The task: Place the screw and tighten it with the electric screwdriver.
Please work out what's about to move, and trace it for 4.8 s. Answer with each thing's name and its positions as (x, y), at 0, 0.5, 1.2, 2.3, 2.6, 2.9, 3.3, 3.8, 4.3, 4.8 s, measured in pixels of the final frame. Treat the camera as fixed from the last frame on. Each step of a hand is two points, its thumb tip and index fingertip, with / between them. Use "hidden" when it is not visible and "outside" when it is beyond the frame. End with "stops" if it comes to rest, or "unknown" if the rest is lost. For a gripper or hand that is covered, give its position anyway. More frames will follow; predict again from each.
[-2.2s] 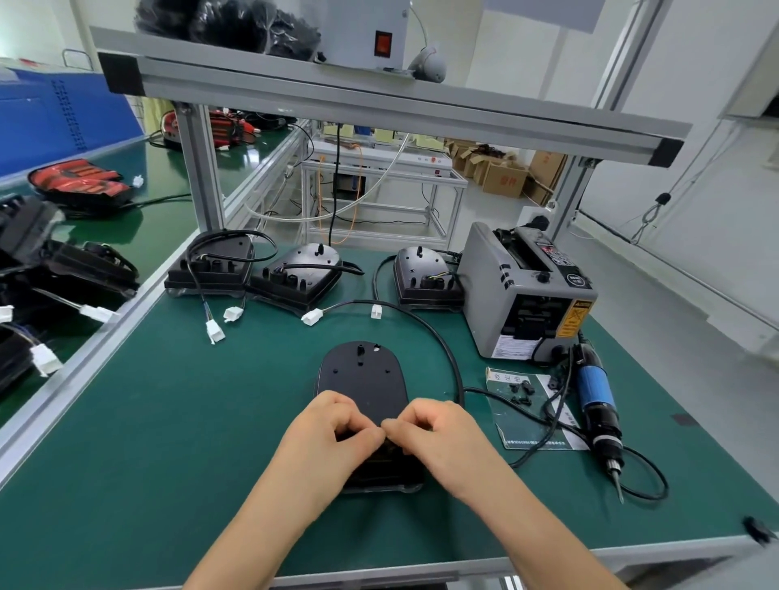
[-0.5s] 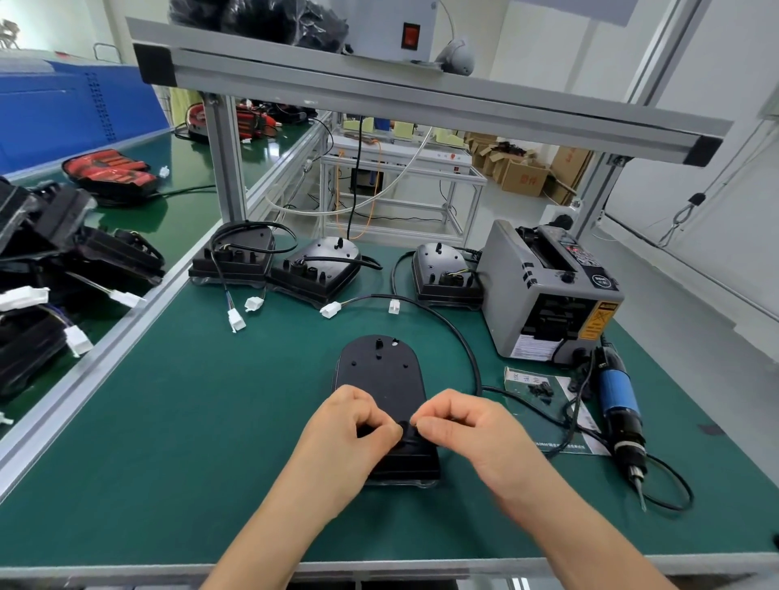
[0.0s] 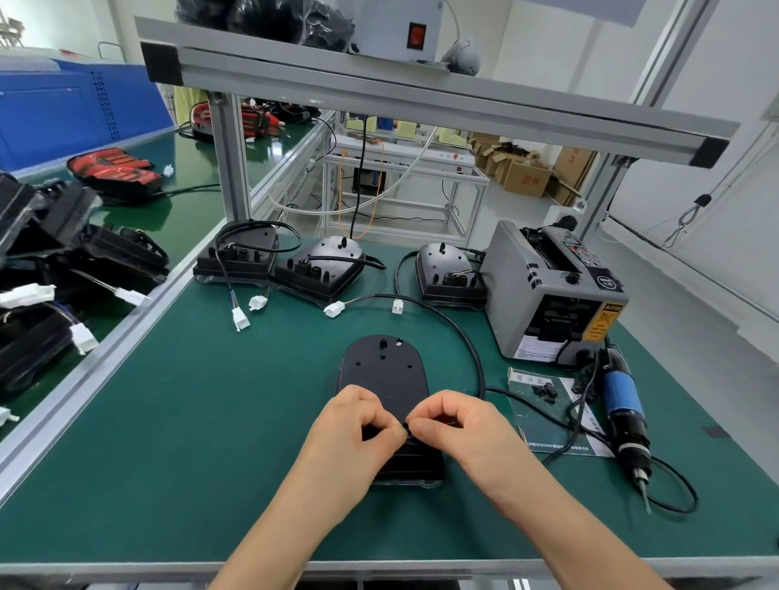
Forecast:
left hand: (401, 425)/(399, 446) (400, 428)/(400, 447) (386, 438)/(393, 440) (388, 434)/(396, 443) (397, 455)/(405, 442) (369, 467)/(393, 452) (374, 463)/(393, 452) (375, 462)/(391, 454) stops
right hand: (406, 425)/(406, 426) (403, 424)/(404, 430) (405, 428)/(410, 435) (391, 424)/(402, 423) (394, 424)/(402, 417) (394, 423)/(404, 420) (394, 420)/(401, 417) (396, 418)/(403, 418) (526, 361)/(537, 374) (599, 392)/(613, 400)

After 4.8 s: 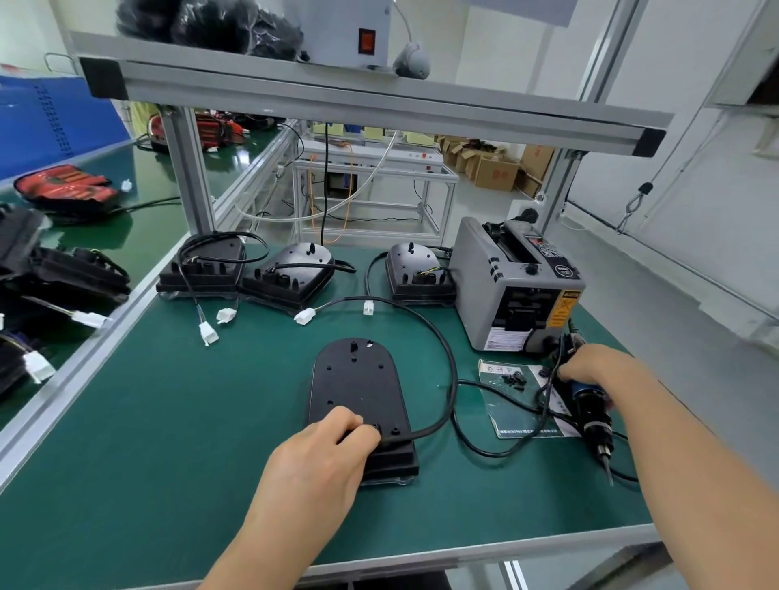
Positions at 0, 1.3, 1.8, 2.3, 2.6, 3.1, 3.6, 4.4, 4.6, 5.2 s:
blue and black electric screwdriver: (583, 382) (452, 275) (420, 278) (398, 283) (388, 283) (379, 287) (379, 295) (373, 296) (375, 299) (421, 281)
left hand: (352, 467)/(363, 460) (347, 470)/(364, 457) (350, 469)/(367, 453) (344, 475)/(366, 454) (341, 480)/(364, 456) stops
right hand: (565, 376)/(578, 382) (451, 243)/(451, 246) (414, 246)/(416, 248) (383, 253)/(384, 247) (373, 255)/(379, 246) (363, 262)/(374, 249) (363, 268)/(372, 260) (355, 275)/(356, 254) (355, 277)/(358, 267) (401, 252)/(408, 244)

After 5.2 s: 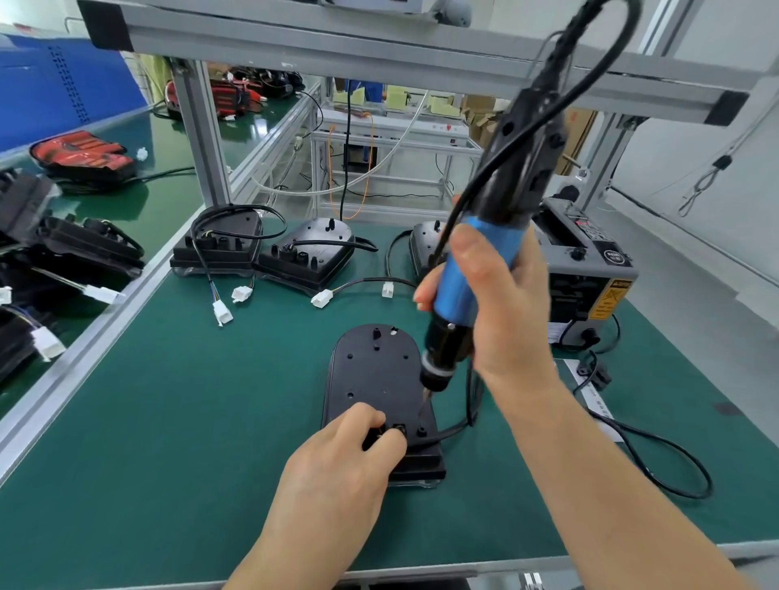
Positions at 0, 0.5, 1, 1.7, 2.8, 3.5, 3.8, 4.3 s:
blue and black electric screwdriver: (477, 270) (682, 306) (648, 373) (646, 375) hidden (649, 369) stops
small piece of black tape: hidden hidden hidden hidden hidden (573, 290) (573, 290) (553, 314)
left hand: (359, 485)/(382, 464) (380, 468)/(389, 457) (379, 449)/(394, 452) (388, 452)/(398, 451) (392, 439)/(394, 442) (389, 438)/(391, 447) (391, 439)/(394, 447) (392, 478)/(400, 462)
right hand: (445, 232)/(451, 222) (670, 260)/(666, 279) (617, 341)/(638, 357) (614, 355)/(661, 347) (570, 301)/(566, 306) (569, 297)/(582, 301) (570, 297)/(581, 301) (553, 321)/(563, 328)

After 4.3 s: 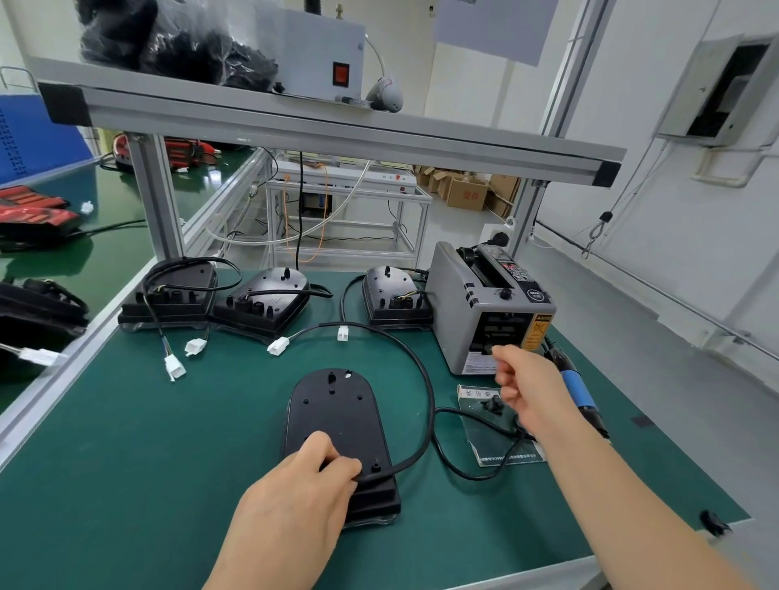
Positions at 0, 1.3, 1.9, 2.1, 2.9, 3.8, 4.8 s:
small piece of black tape: (489, 348) (353, 407) (339, 415) (339, 384) (308, 437) (308, 437) hidden
left hand: (350, 518)/(356, 500) (339, 428)/(332, 446) (317, 436)/(321, 442) (257, 410)/(277, 409) (287, 427)/(298, 396) (301, 423)/(295, 391) (255, 521)/(305, 444)
right hand: (490, 354)/(498, 359) (358, 400)/(355, 408) (341, 406)/(346, 419) (337, 378)/(341, 386) (307, 427)/(312, 438) (311, 427)/(314, 441) (371, 425)/(339, 413)

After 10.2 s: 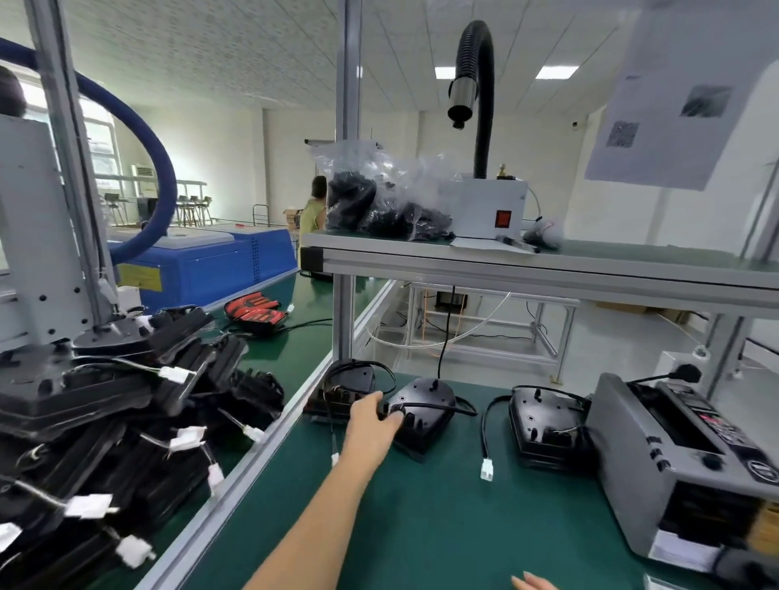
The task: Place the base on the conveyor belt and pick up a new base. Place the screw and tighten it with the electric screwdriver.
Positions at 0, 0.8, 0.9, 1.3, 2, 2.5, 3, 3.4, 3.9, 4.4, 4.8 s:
black plastic base with cable: hidden hidden hidden (437, 511) outside outside outside outside outside outside outside

